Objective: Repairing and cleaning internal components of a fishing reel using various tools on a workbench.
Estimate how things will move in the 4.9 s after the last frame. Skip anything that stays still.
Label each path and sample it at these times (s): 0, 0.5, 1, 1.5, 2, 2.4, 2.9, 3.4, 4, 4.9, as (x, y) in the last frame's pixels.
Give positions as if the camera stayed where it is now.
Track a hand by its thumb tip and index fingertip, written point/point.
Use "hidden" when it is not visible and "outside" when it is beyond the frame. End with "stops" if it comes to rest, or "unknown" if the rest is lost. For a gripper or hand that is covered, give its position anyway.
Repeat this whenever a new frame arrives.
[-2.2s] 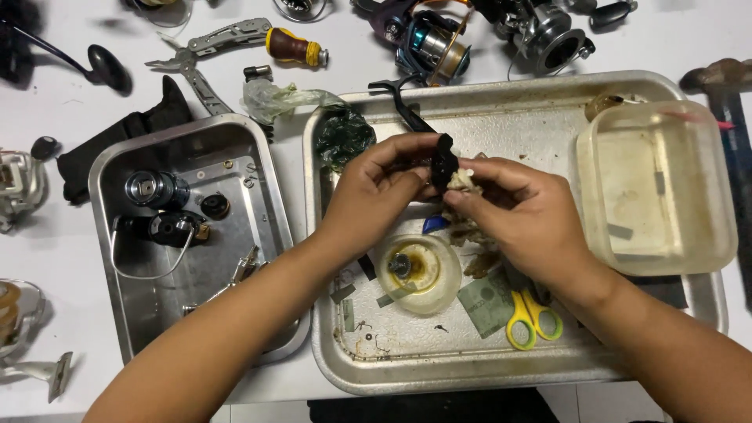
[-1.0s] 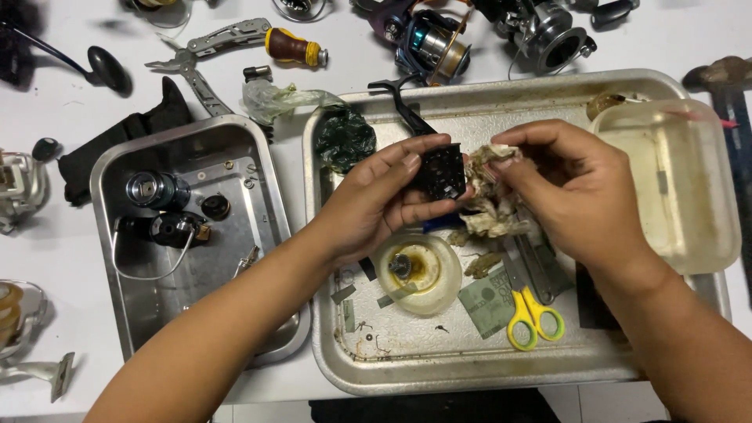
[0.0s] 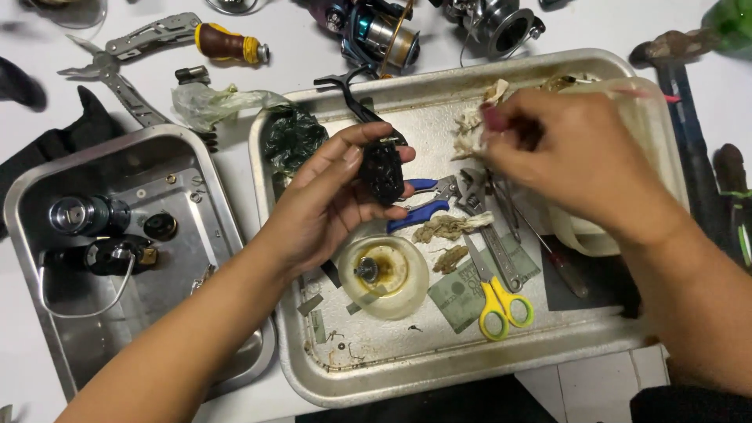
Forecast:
black reel side cover: (382, 170) (384, 171) (383, 170) (390, 174) (444, 170) (467, 172) hidden hidden hidden (499, 143)
long screwdriver with maroon handle: (496, 135) (515, 144) (533, 121) (610, 72) (656, 69) (640, 156) (530, 202) (527, 209) (530, 223) (641, 250)
left hand: (359, 156)/(388, 133) (362, 156)/(390, 132) (361, 157)/(388, 131) (372, 165)/(394, 133) (478, 196)/(466, 137) (486, 193)/(507, 139) (493, 192)/(502, 169) (490, 197)/(489, 179) (484, 194)/(472, 179) (519, 164)/(510, 151)
right hand: (492, 144)/(486, 133) (547, 111)/(523, 115) (559, 82)/(552, 86) (633, 45)/(645, 39) (687, 41)/(692, 39) (633, 175)/(641, 140) (529, 229)/(531, 202) (513, 235)/(520, 211) (516, 258)/(523, 229) (653, 260)/(630, 237)

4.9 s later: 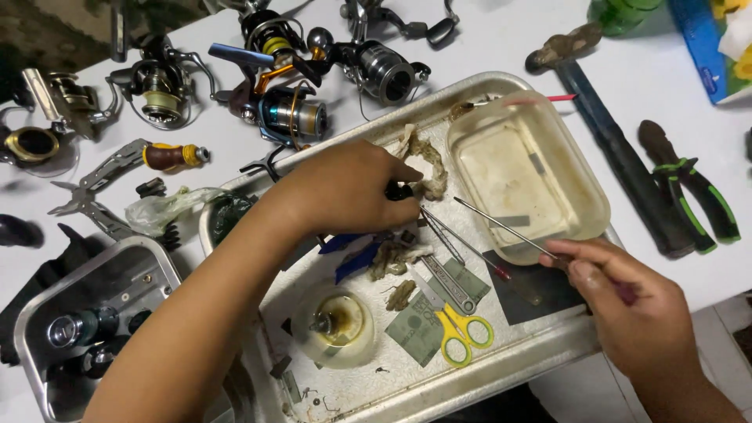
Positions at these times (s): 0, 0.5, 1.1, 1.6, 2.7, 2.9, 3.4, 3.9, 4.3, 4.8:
black reel side cover: (399, 190) (344, 191) (352, 199) (379, 176) (319, 248) (323, 251) (325, 253) stops
long screwdriver with maroon handle: (557, 258) (546, 251) (458, 247) (476, 256) (470, 173) (469, 155) (388, 211) (383, 224) (404, 246) (398, 250)
left hand: (415, 207)/(418, 191) (365, 204)/(375, 169) (371, 212)/(382, 171) (384, 186)/(409, 151) (287, 240)/(326, 207) (291, 239)/(333, 209) (293, 245)/(336, 210) (296, 248)/(333, 209) (288, 250)/(329, 210) (291, 250)/(334, 208)
right hand: (574, 265)/(550, 246) (565, 261)/(544, 242) (475, 268)/(463, 245) (492, 283)/(482, 263) unknown

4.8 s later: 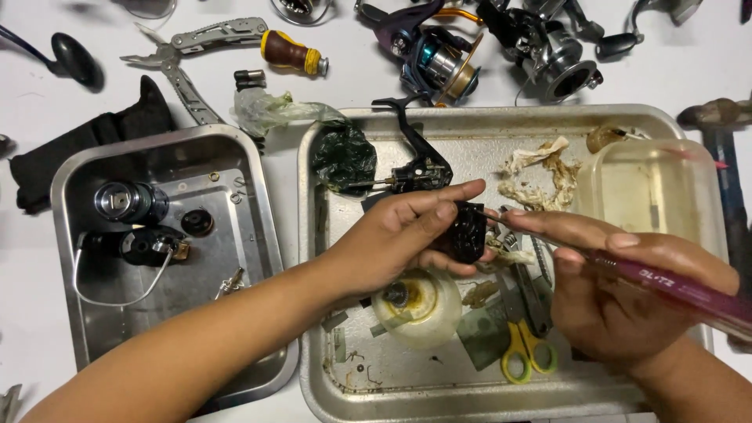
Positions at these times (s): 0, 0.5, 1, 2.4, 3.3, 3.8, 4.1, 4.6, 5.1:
long screwdriver with maroon handle: (605, 261) (616, 237) (619, 223) (623, 202) (615, 174) (615, 220) (609, 224) (610, 208) (614, 179)
left hand: (453, 212)/(485, 183) (451, 210)/(485, 186) (448, 202)/(485, 195) (445, 199)/(485, 200) (444, 199)/(485, 202) (444, 194)/(483, 208) (445, 198)/(484, 207) (446, 200)/(483, 198) (441, 191)/(482, 195)
right hand: (555, 248)/(555, 224) (595, 225)/(655, 226) (601, 215)/(672, 208) (601, 202)/(645, 181) (597, 174)/(618, 160) (594, 212)/(638, 206) (591, 215)/(641, 214) (589, 202)/(639, 191) (596, 172)/(624, 161)

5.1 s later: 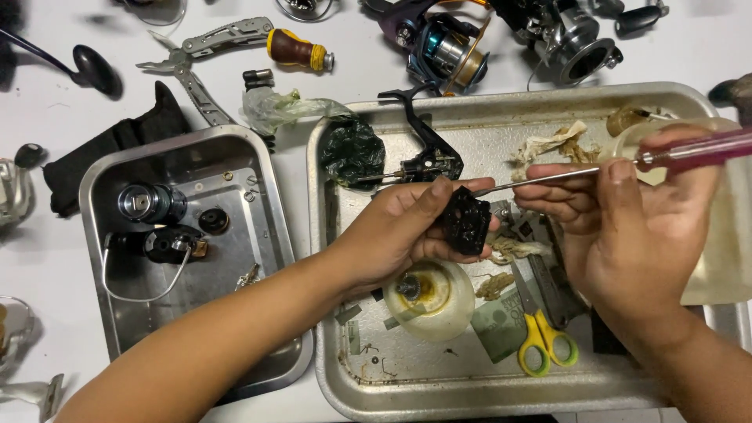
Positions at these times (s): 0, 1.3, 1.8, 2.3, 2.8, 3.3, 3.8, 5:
black reel side cover: (466, 221) (469, 222) (468, 221) (478, 217) (516, 220) (530, 251) (537, 263) (555, 242)
long screwdriver with maroon handle: (629, 166) (627, 174) (602, 163) (657, 292) (527, 353) (544, 369) (535, 373) outside
left hand: (445, 184)/(491, 187) (449, 187)/(492, 188) (447, 187)/(492, 183) (473, 197)/(497, 168) (529, 191)/(535, 176) (548, 228)/(549, 205) (570, 235)/(554, 225) (567, 225)/(568, 187)
right hand: (609, 158)/(639, 145) (599, 170)/(634, 155) (591, 156)/(610, 145) (631, 289)/(650, 305) (518, 356)/(516, 315) (540, 392)/(540, 354) (540, 396)/(530, 379) outside

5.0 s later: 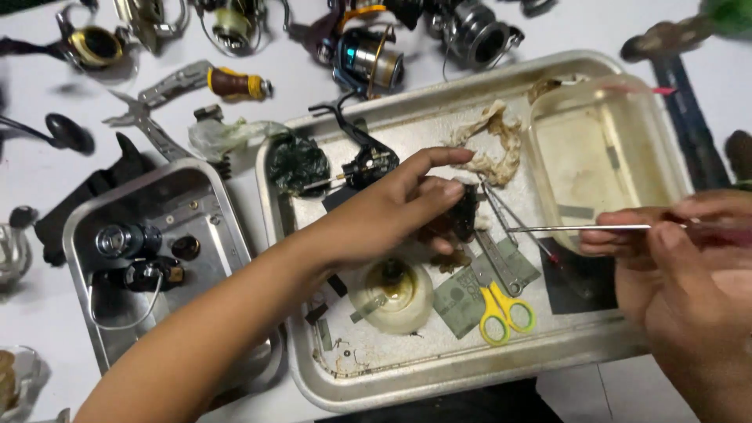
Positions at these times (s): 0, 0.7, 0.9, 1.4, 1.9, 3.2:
black reel side cover: (464, 211) (417, 221) (413, 222) (411, 221) (382, 188) (490, 133)
long screwdriver with maroon handle: (652, 228) (569, 233) (555, 237) (557, 210) (539, 212) (504, 272)
left hand: (459, 193)/(476, 161) (390, 199)/(443, 184) (388, 195)/(443, 187) (388, 193)/(445, 188) (356, 161)/(410, 144) (376, 298)/(375, 275)
right hand: (659, 224)/(680, 214) (540, 218)/(572, 213) (522, 228)/(543, 221) (521, 206)/(547, 198) (540, 240)/(533, 197) (505, 127)/(495, 107)

